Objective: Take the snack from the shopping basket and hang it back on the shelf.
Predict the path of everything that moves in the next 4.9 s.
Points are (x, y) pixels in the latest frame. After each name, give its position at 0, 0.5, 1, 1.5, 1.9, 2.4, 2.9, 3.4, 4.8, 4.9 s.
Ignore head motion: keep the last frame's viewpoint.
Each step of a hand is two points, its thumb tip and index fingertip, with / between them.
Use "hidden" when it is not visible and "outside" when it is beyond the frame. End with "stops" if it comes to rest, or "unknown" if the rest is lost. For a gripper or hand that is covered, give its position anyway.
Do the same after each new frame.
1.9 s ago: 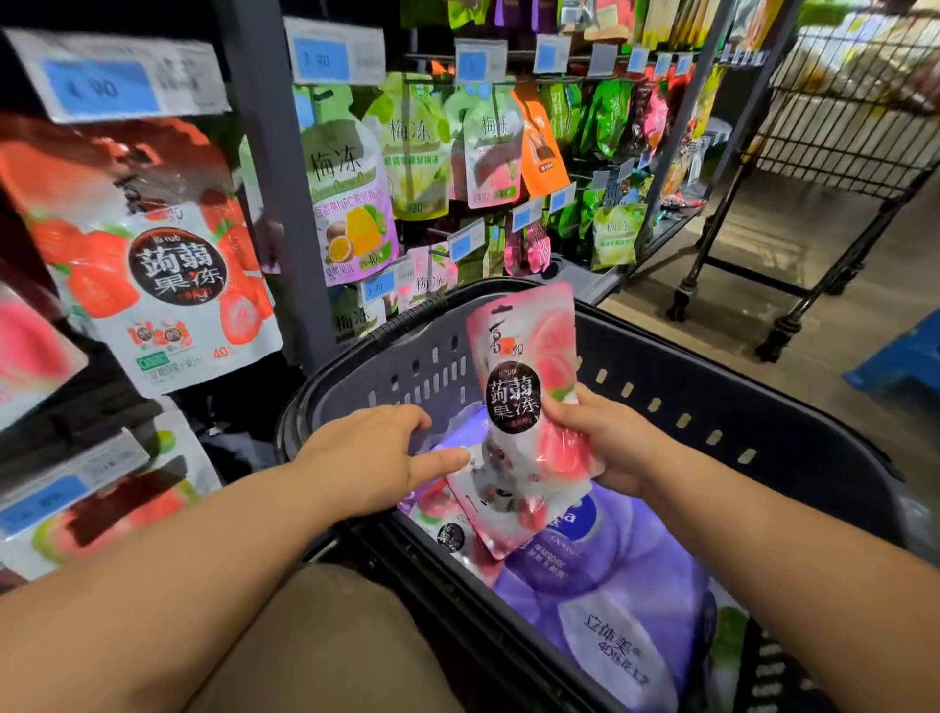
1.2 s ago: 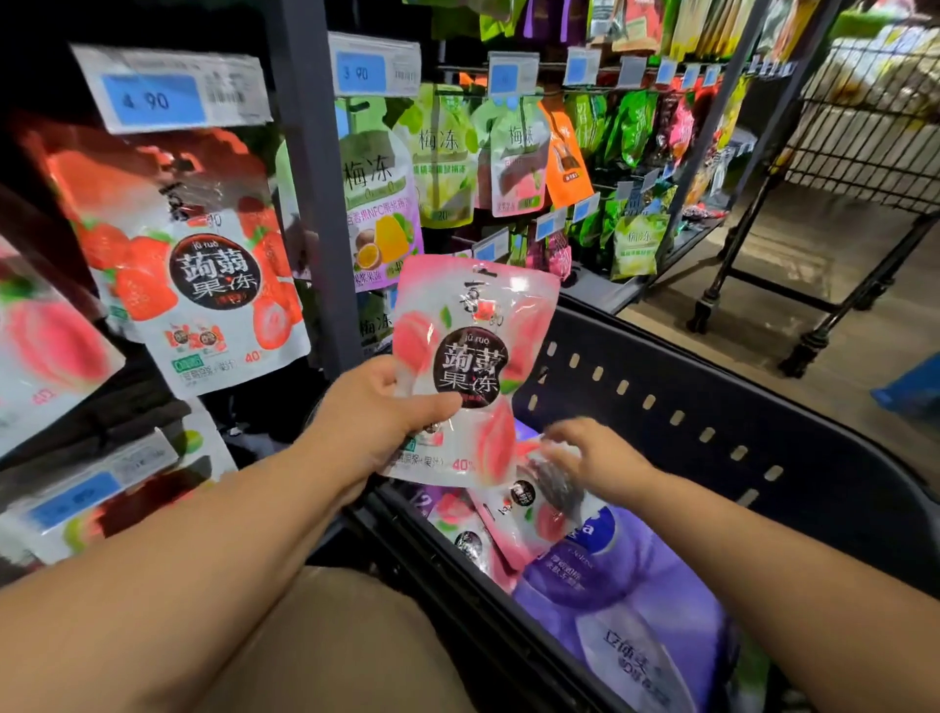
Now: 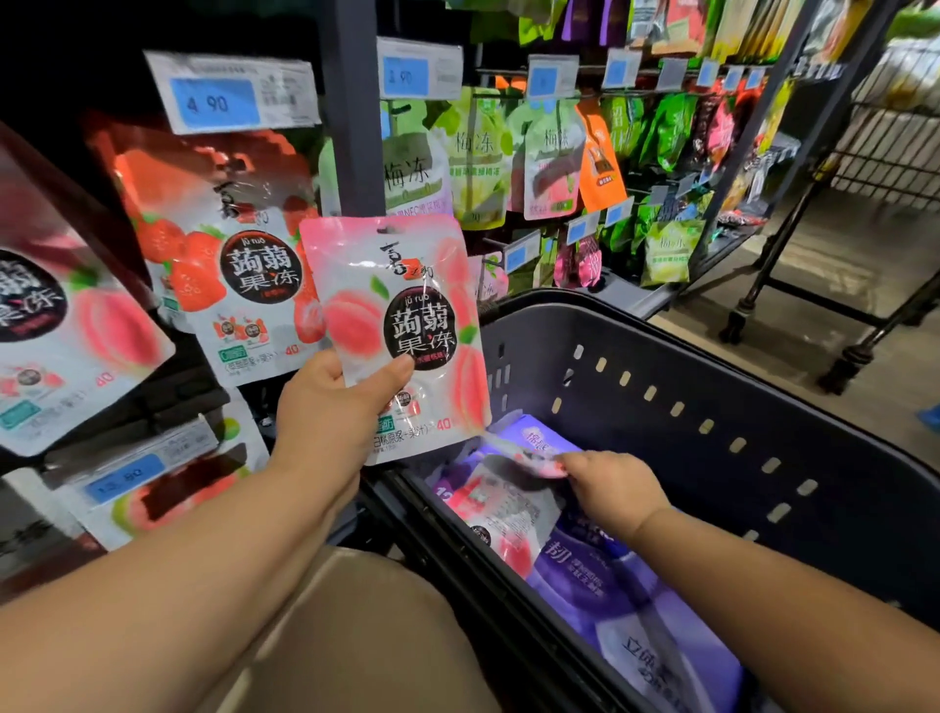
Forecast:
pink peach jelly pouch: (399, 335) (288, 330) outside outside outside outside outside outside hidden hidden
pink peach jelly pouch: (520, 456) (489, 353) outside outside outside outside hidden hidden hidden hidden
left hand: (417, 355)/(397, 366) (297, 360)/(276, 354) outside outside outside outside outside outside (514, 449)/(493, 424) (513, 453)/(491, 433)
right hand: (567, 479)/(560, 468) (553, 326)/(529, 320) (205, 268)/(229, 309) (46, 259)/(55, 290) (33, 248)/(44, 293) (31, 270)/(82, 248) outside outside (709, 599)/(705, 571) (727, 599)/(732, 571)

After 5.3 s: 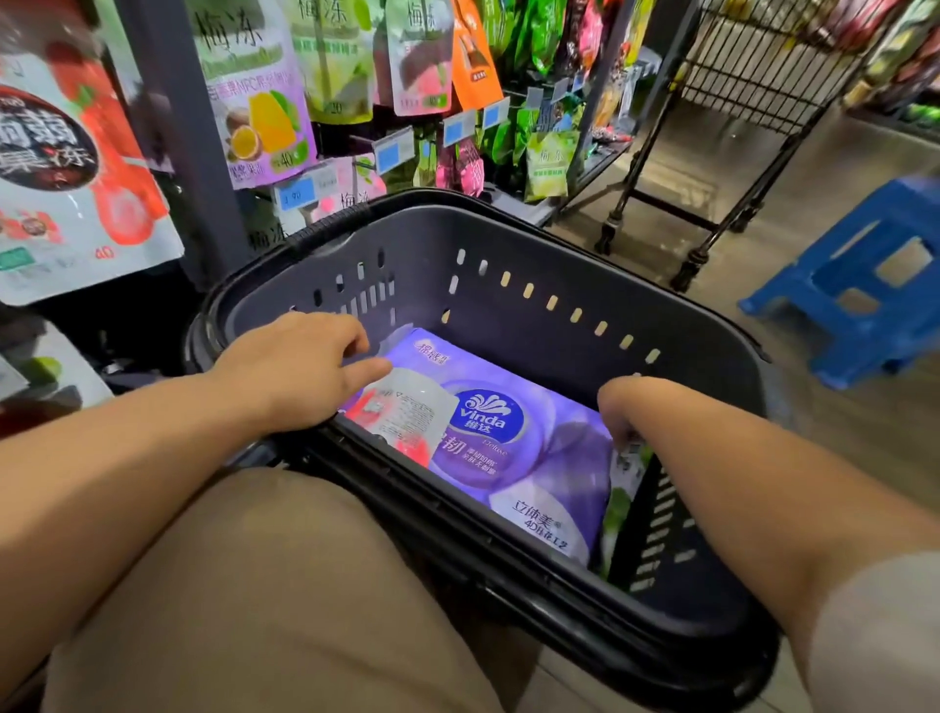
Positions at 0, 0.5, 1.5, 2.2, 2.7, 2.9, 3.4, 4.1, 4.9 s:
pink peach jelly pouch: (399, 415) (399, 415) (399, 415) (399, 415) (398, 417) (421, 407) (426, 399) (415, 402) (340, 181)
green plum jelly pouch: (623, 492) (544, 434) (351, 232) (159, 197) (205, 246) (211, 248) (213, 250) (202, 250) outside
left hand: (389, 354)/(365, 351) (391, 357)/(366, 354) (392, 263)/(390, 310) (255, 260)/(222, 223) (253, 300)/(233, 253) (255, 300)/(234, 254) (262, 298)/(234, 250) (256, 302)/(235, 259) outside
right hand: (619, 442)/(630, 438) (559, 357)/(553, 351) (465, 245)/(467, 220) (407, 407)/(413, 390) (419, 407)/(420, 375) (461, 391)/(476, 376) (457, 456)/(438, 381) (443, 439)/(434, 388) (371, 213)/(358, 215)

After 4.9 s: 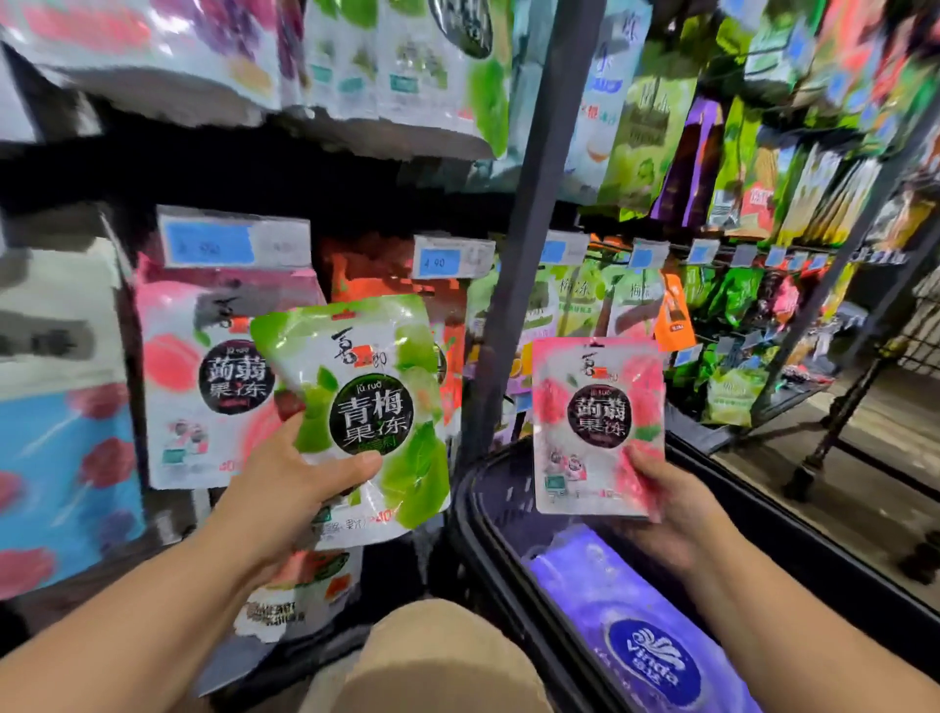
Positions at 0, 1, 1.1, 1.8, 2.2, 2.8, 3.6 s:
pink peach jelly pouch: (598, 426) (262, 375) (253, 380) (254, 377) (269, 378) (226, 329) (226, 329)
green plum jelly pouch: (361, 419) outside outside outside (54, 440) (406, 238) (466, 14)
left hand: (392, 461)/(367, 421) (26, 535)/(3, 496) (30, 536)/(13, 486) (9, 528)/(39, 456) (63, 512)/(98, 436) (389, 254)/(371, 231) outside
right hand: (620, 456)/(587, 438) (271, 414)/(286, 391) (270, 414)/(277, 394) (244, 402)/(266, 412) (286, 380)/(327, 390) (416, 271)/(430, 242) (488, 27)/outside

